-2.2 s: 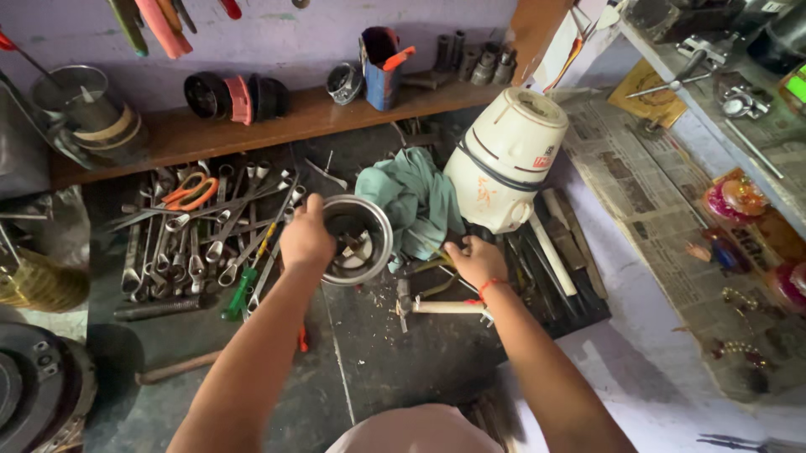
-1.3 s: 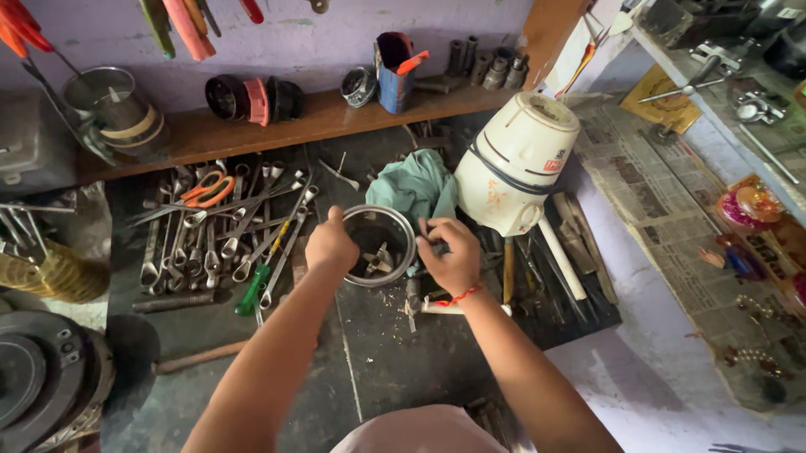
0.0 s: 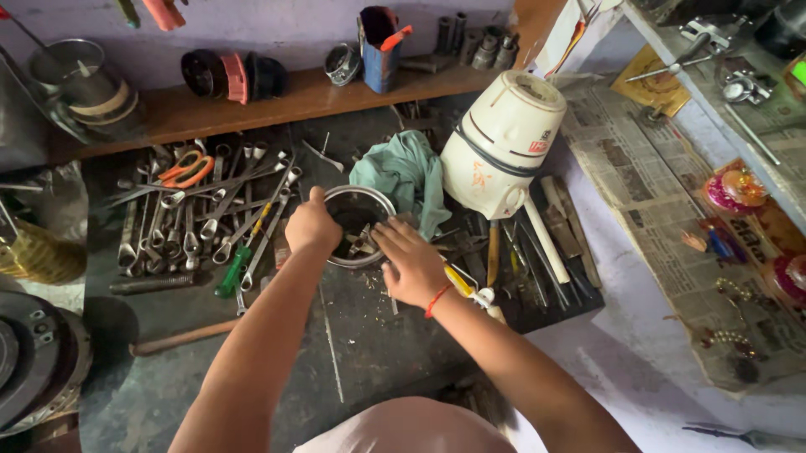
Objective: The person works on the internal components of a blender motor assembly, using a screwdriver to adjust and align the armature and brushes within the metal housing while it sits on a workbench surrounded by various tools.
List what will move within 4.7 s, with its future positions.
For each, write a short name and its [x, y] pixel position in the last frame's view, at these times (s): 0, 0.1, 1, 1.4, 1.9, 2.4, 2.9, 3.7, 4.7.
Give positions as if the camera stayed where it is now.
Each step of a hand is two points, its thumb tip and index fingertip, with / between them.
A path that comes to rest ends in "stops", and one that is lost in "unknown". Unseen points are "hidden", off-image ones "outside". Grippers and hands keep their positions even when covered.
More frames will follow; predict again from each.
small dark piece of sandpaper: [378, 237] [378, 233] [382, 207] hidden hidden hidden [387, 231] [395, 226] hidden
right hand: [386, 266]/[376, 230] [377, 287]/[370, 245] [391, 253]/[373, 213] [392, 276]/[370, 233] [395, 264]/[377, 211] [400, 258]/[375, 234] [402, 252]/[385, 229] [411, 229]/[393, 223] [384, 260]/[381, 248]

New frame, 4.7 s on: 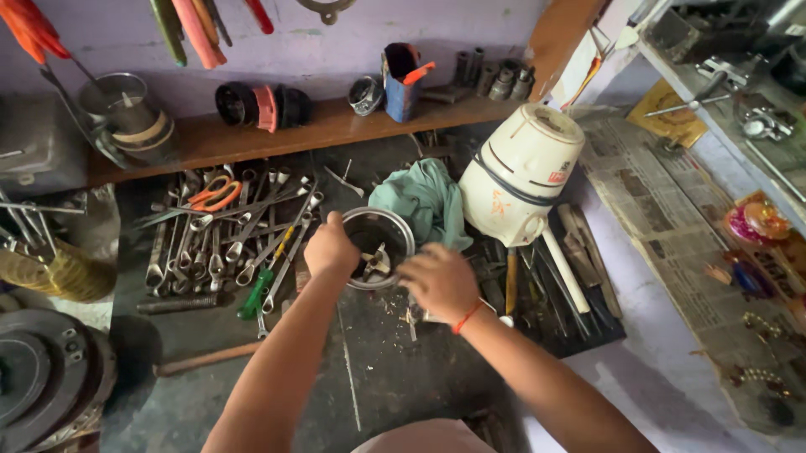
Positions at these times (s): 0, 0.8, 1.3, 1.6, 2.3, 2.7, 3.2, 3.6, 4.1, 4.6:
left hand: [348, 246]/[338, 227] [361, 244]/[354, 206] [368, 237]/[372, 210] [366, 230]/[363, 215] [361, 228]/[359, 197] [346, 222]/[339, 221] [329, 241]/[329, 245] [342, 220]/[338, 222] [354, 219]/[360, 203] [361, 215]/[355, 207]
right hand: [404, 285]/[401, 274] [391, 228]/[386, 210] [384, 234]/[379, 212] [387, 238]/[391, 198] [387, 246]/[381, 195] [384, 241]/[380, 197] [392, 233]/[377, 196] [391, 238]/[378, 199] stops

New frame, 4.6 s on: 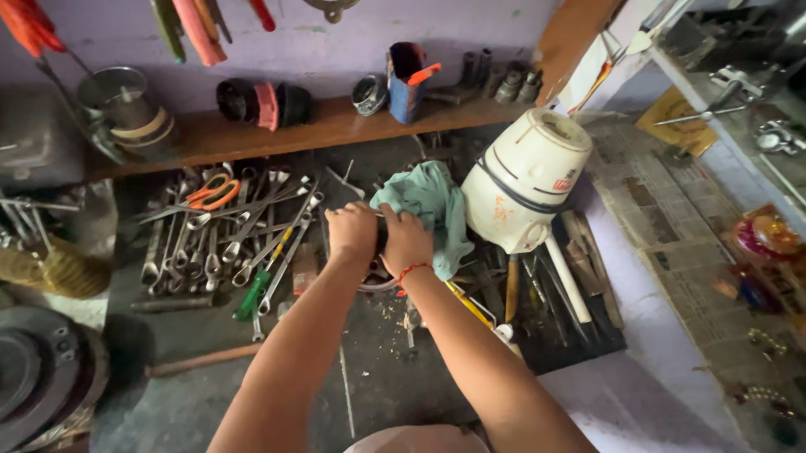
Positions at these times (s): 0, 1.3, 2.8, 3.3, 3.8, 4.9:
small dark piece of sandpaper: hidden hidden [333, 204] [345, 207] [348, 205] [358, 215]
left hand: [363, 217]/[356, 209] [379, 207]/[365, 208] [330, 204]/[324, 205] [344, 209]/[338, 209] [347, 210]/[338, 208] [351, 221]/[352, 213]
right hand: [391, 240]/[383, 206] [393, 249]/[382, 212] [375, 244]/[345, 216] [377, 247]/[364, 209] [373, 253]/[363, 212] [378, 247]/[364, 230]

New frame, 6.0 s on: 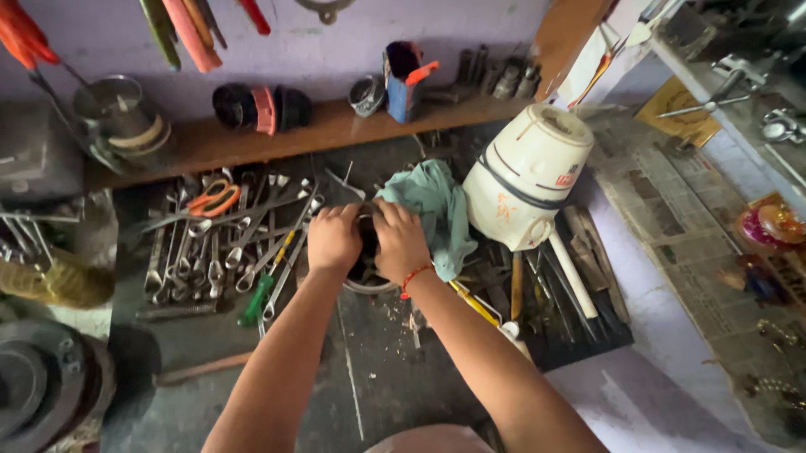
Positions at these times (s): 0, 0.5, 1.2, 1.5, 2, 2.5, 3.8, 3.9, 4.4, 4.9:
small dark piece of sandpaper: hidden [367, 222] [370, 215] [371, 212] [372, 209] [393, 212] [377, 209] [373, 213] [376, 207] [386, 209]
right hand: [383, 245]/[373, 217] [378, 243]/[371, 213] [374, 245]/[369, 207] [377, 250]/[369, 208] [376, 248]/[370, 208] [383, 246]/[385, 208] [380, 244]/[372, 208] [377, 241]/[376, 200] [377, 244]/[370, 211] [381, 241]/[377, 208]

